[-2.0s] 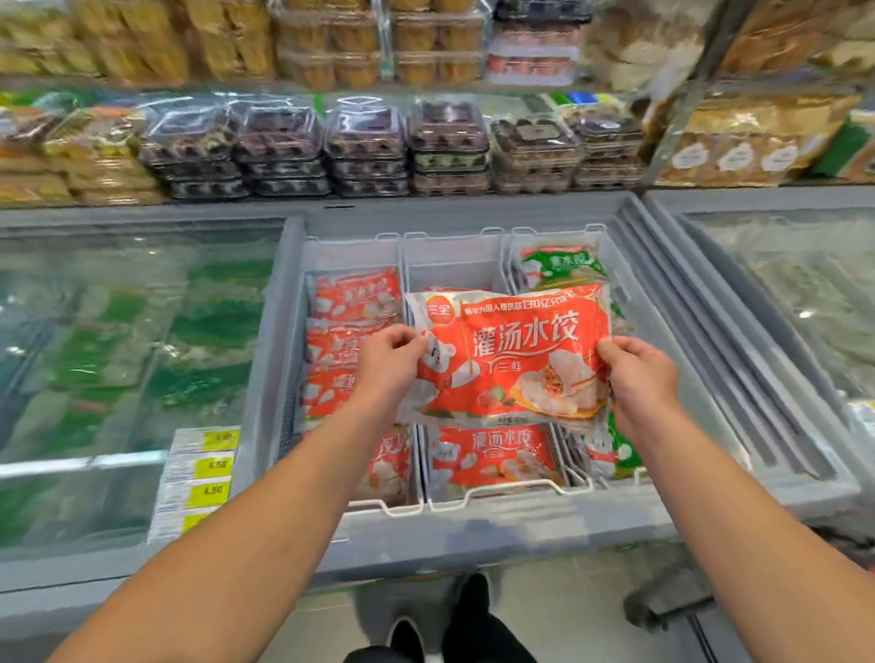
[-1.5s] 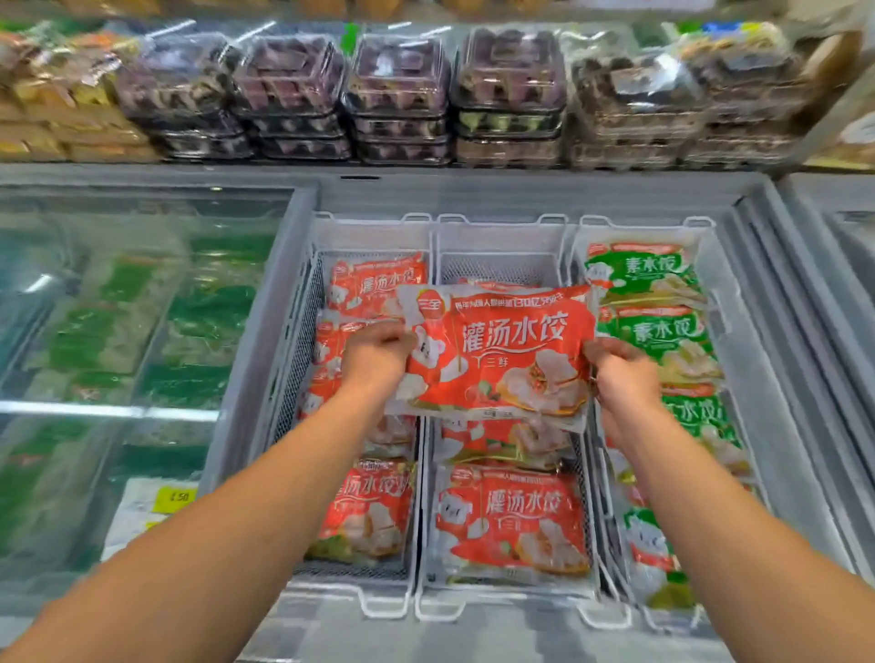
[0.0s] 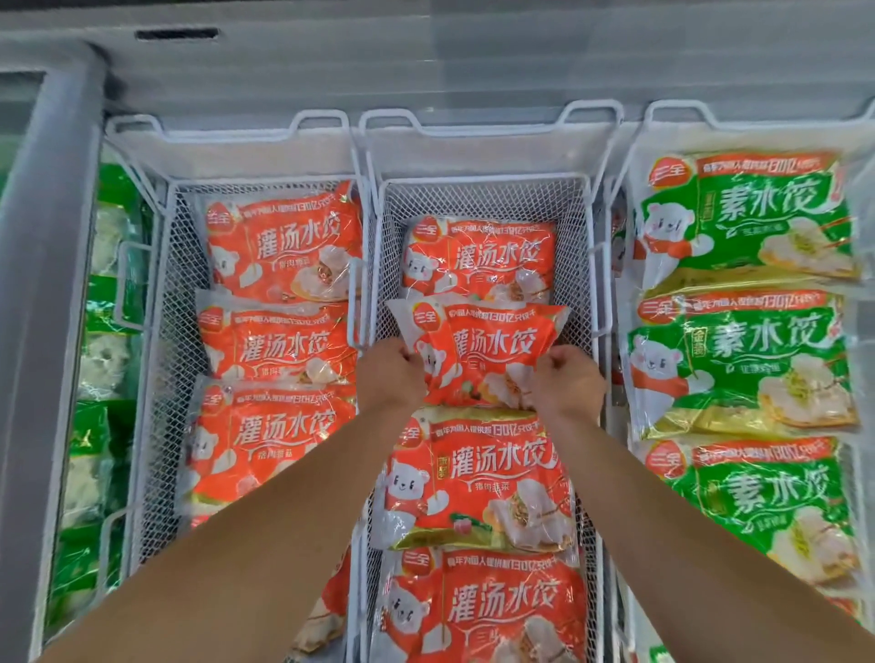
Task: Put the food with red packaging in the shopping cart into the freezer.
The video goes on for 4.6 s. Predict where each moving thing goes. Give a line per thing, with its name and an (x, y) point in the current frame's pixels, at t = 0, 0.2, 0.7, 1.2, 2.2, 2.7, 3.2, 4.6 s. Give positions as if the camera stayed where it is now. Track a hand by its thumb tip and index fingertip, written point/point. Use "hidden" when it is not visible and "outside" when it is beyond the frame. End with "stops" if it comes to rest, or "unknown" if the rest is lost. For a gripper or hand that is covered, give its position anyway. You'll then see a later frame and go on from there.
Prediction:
left hand: (408, 353)/(410, 369) (437, 373)/(422, 318) (454, 417)/(439, 372) (436, 449)/(421, 418) outside outside outside outside
right hand: (544, 352)/(544, 357) (511, 375)/(543, 331) (501, 404)/(511, 363) (504, 446)/(518, 408) outside outside outside outside

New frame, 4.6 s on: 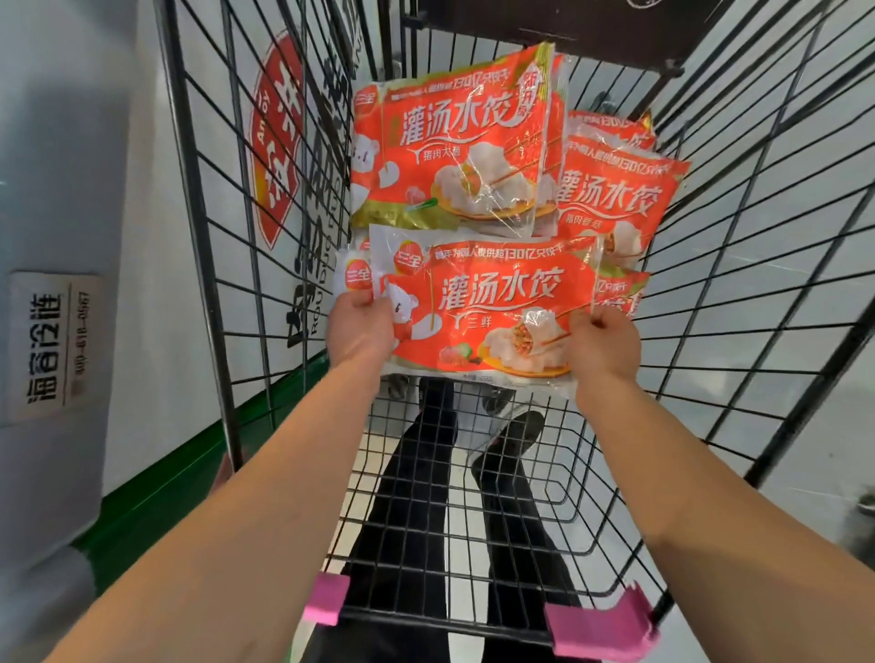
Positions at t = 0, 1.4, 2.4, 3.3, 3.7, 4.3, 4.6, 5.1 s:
red dumpling bag: (484, 306) outside outside outside outside outside stops

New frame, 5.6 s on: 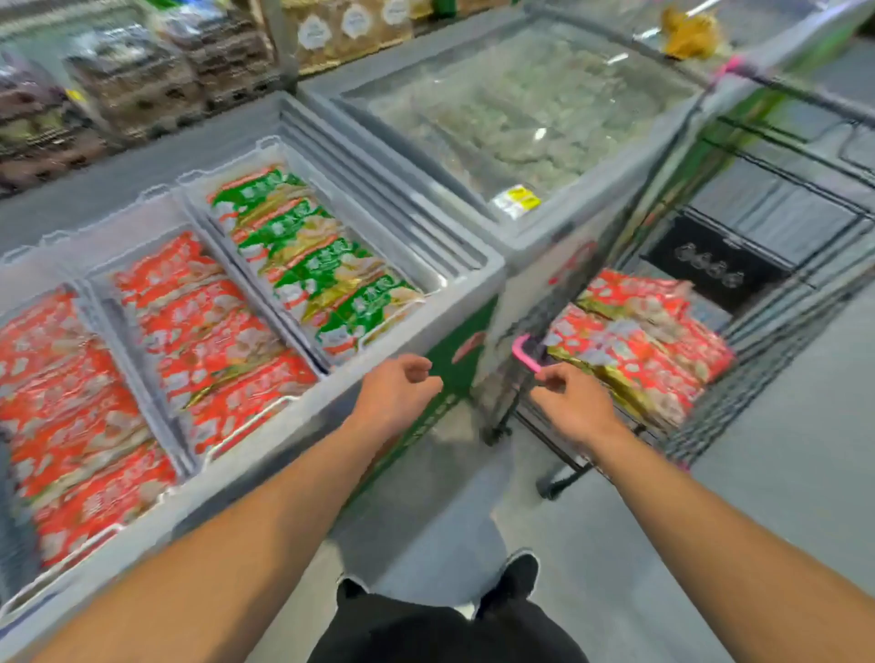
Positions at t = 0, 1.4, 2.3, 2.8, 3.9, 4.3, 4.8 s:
red dumpling bag with gold trim: (647, 372) (665, 355) (630, 358) (646, 338) (445, 320) (258, 329) (138, 319)
left hand: (441, 381)/(433, 367) (622, 348)/(613, 342) (588, 326)/(589, 328) (607, 316)/(611, 312) (349, 327)/(348, 335) (129, 350)/(122, 358) (18, 341)/(2, 345)
right hand: (535, 391)/(535, 377) (664, 374)/(672, 380) (662, 384)/(658, 381) (701, 360)/(698, 355) (518, 291)/(508, 292) (322, 283)/(313, 286) (188, 268)/(185, 273)

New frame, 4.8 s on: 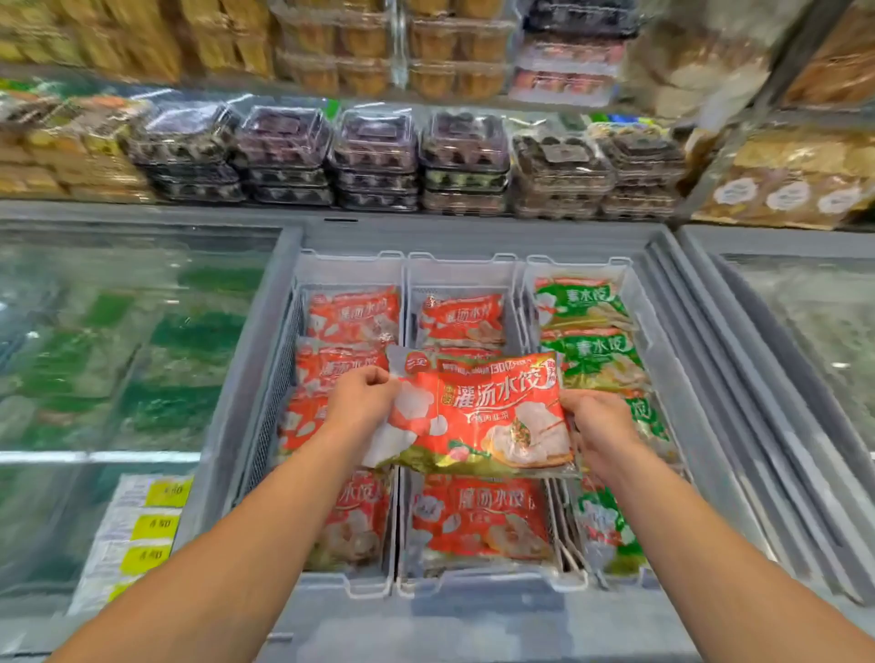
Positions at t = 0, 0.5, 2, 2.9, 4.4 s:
red dumpling bag with gold trim: (474, 411) (466, 347) (460, 323) stops
left hand: (398, 389)/(395, 394) (420, 312)/(420, 316) (469, 435)/(459, 422) outside outside
right hand: (550, 401)/(542, 401) (520, 314)/(514, 321) (533, 438)/(539, 431) outside outside

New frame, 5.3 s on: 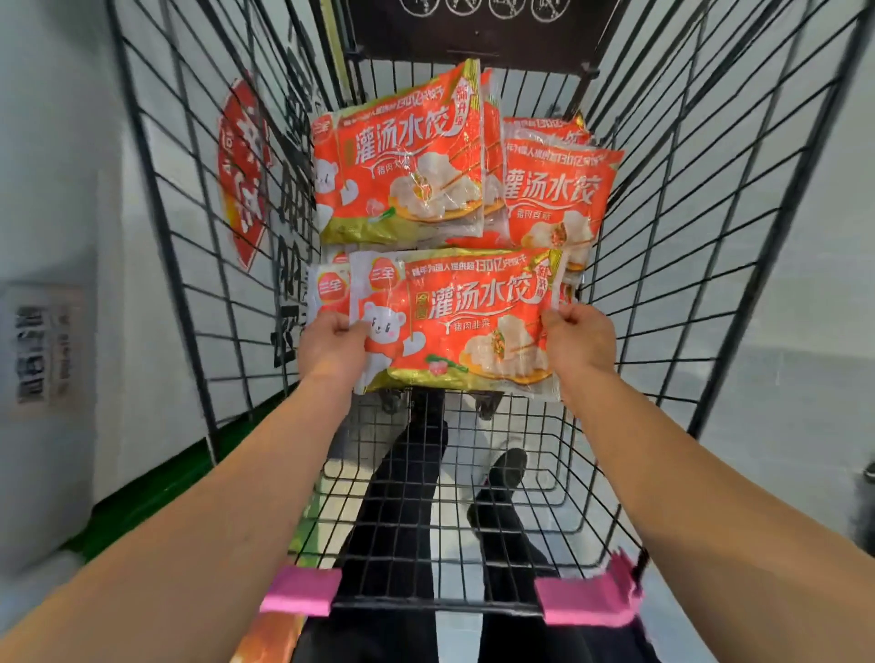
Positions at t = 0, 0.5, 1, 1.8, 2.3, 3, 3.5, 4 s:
red dumpling bag with gold trim: (458, 321) (489, 489) outside outside outside outside stops
left hand: (359, 323)/(356, 339) (313, 602)/outside outside outside outside outside outside outside
right hand: (551, 305)/(542, 319) (694, 466)/(683, 492) outside outside outside outside outside outside

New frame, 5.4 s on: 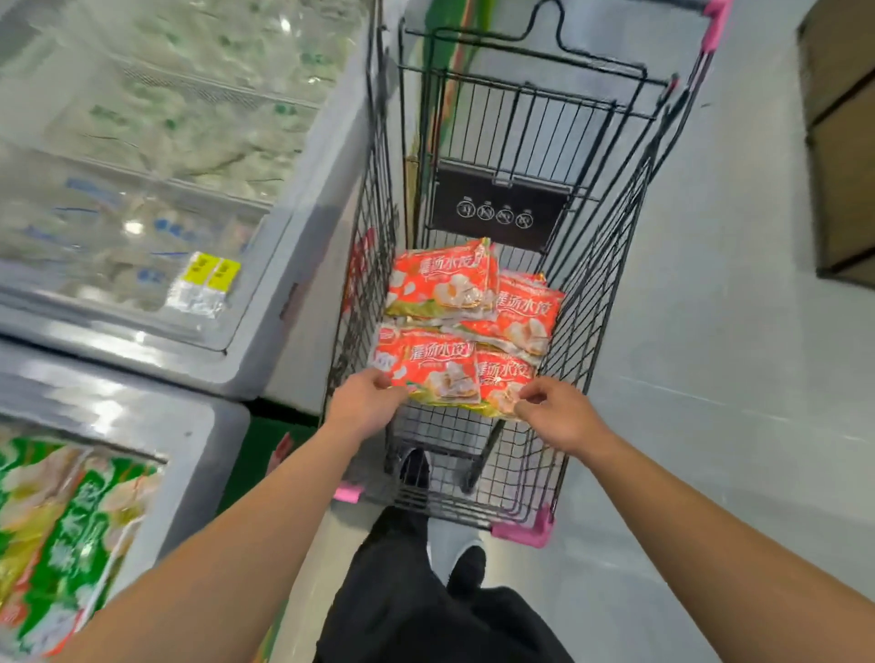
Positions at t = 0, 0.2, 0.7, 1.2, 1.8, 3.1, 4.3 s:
red dumpling bag with gold trim: (428, 365) (428, 365) (428, 365) (427, 362) (461, 393) (436, 409) outside
left hand: (409, 383)/(396, 380) (417, 356)/(405, 358) (414, 366)/(404, 362) (401, 355)/(399, 349) (406, 371)/(409, 374) (314, 427)/(322, 442) outside
right hand: (512, 400)/(515, 393) (497, 376)/(499, 372) (474, 380)/(478, 378) (475, 378)/(474, 379) (511, 386)/(509, 405) (541, 394)/(547, 390) outside

